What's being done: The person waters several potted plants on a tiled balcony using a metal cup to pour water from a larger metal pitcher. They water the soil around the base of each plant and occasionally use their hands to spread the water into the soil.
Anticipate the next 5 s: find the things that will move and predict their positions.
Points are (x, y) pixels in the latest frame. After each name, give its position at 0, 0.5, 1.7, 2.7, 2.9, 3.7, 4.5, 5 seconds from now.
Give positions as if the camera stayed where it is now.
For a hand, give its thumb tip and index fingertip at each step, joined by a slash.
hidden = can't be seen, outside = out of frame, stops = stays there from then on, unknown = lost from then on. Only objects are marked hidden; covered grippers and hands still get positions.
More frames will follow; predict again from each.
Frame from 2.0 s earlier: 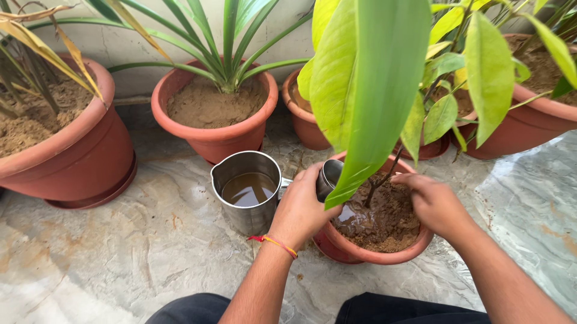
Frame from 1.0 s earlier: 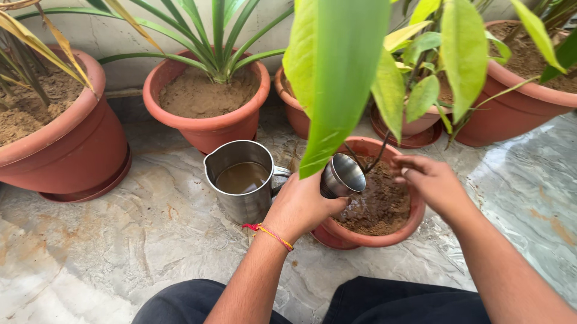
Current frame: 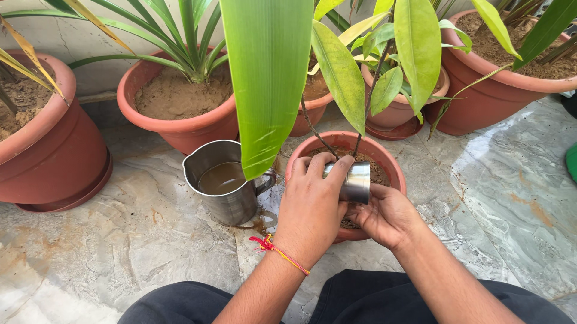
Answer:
small steel cup: (350, 182) (338, 167) (292, 172) (295, 170) stops
left hand: (340, 203)/(348, 157) (341, 194)/(330, 145) (302, 190)/(285, 162) (304, 184)/(281, 154) stops
right hand: (366, 185)/(346, 181) (355, 182)/(344, 190) (354, 198)/(345, 177) (375, 195)/(359, 182) (371, 209)/(355, 196) (354, 204)/(335, 201) (376, 194)/(353, 167) (354, 203)/(351, 179)

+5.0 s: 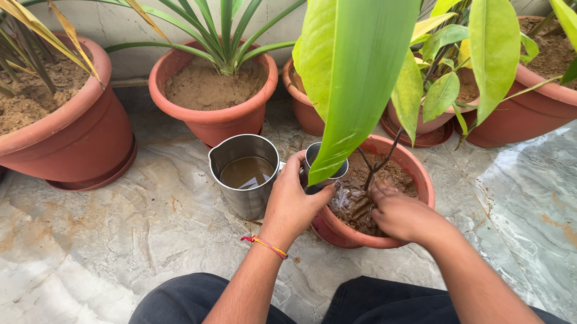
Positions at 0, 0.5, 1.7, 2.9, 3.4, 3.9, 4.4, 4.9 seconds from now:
small steel cup: (324, 168) (334, 178) (342, 171) (372, 189) (330, 163) (220, 150) (201, 140) (233, 148)
left hand: (333, 187)/(312, 154) (336, 196)/(329, 163) (350, 191)/(333, 155) (364, 207)/(387, 180) (326, 184)/(329, 141) (243, 166)/(211, 134) (219, 154)/(189, 131) (233, 168)/(211, 128)
right hand: (379, 209)/(376, 183) (390, 194)/(378, 186) (397, 182)/(380, 181) (381, 187)/(364, 179) (391, 205)/(364, 180) (293, 174)/(286, 166) (241, 170)/(237, 166) (249, 168)/(249, 158)

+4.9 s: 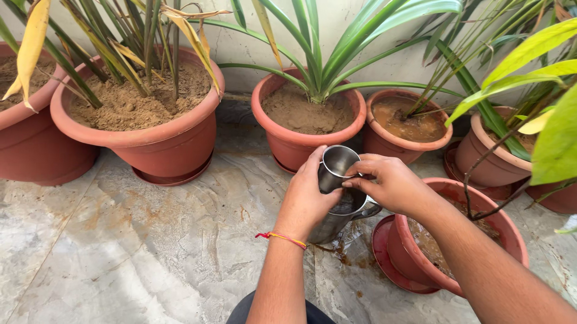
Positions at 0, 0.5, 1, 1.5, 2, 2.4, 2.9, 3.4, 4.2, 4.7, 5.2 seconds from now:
small steel cup: (338, 168) (343, 170) (349, 172) (474, 190) outside outside outside outside outside outside outside
left hand: (339, 187)/(323, 147) (315, 167)/(301, 144) (329, 178)/(329, 155) (444, 211)/(457, 178) (500, 137)/(503, 118) (553, 90)/(550, 90) (531, 91)/(528, 83) (525, 92)/(518, 92) (537, 85)/(516, 82) (558, 87)/(529, 82) outside/(537, 71)
right hand: (349, 188)/(348, 179) (318, 203)/(324, 197) (346, 187)/(362, 178) (459, 208)/(480, 167) outside outside outside outside outside outside outside

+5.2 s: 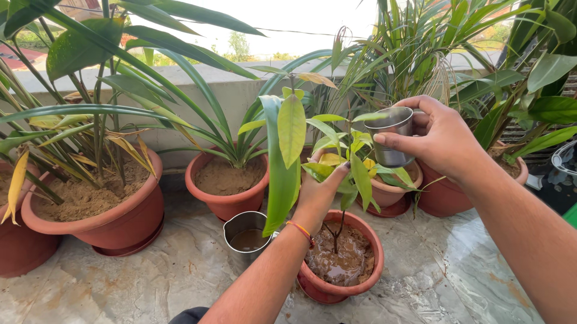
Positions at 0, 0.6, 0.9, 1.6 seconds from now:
small steel cup: (392, 135) (404, 127) (402, 123) (399, 119)
left hand: (346, 165)/(329, 149) (349, 210)/(328, 177) (352, 187)/(346, 169) (353, 181)/(359, 175)
right hand: (382, 141)/(393, 111) (394, 140)/(408, 103) (390, 143)/(404, 99) (389, 139)/(400, 92)

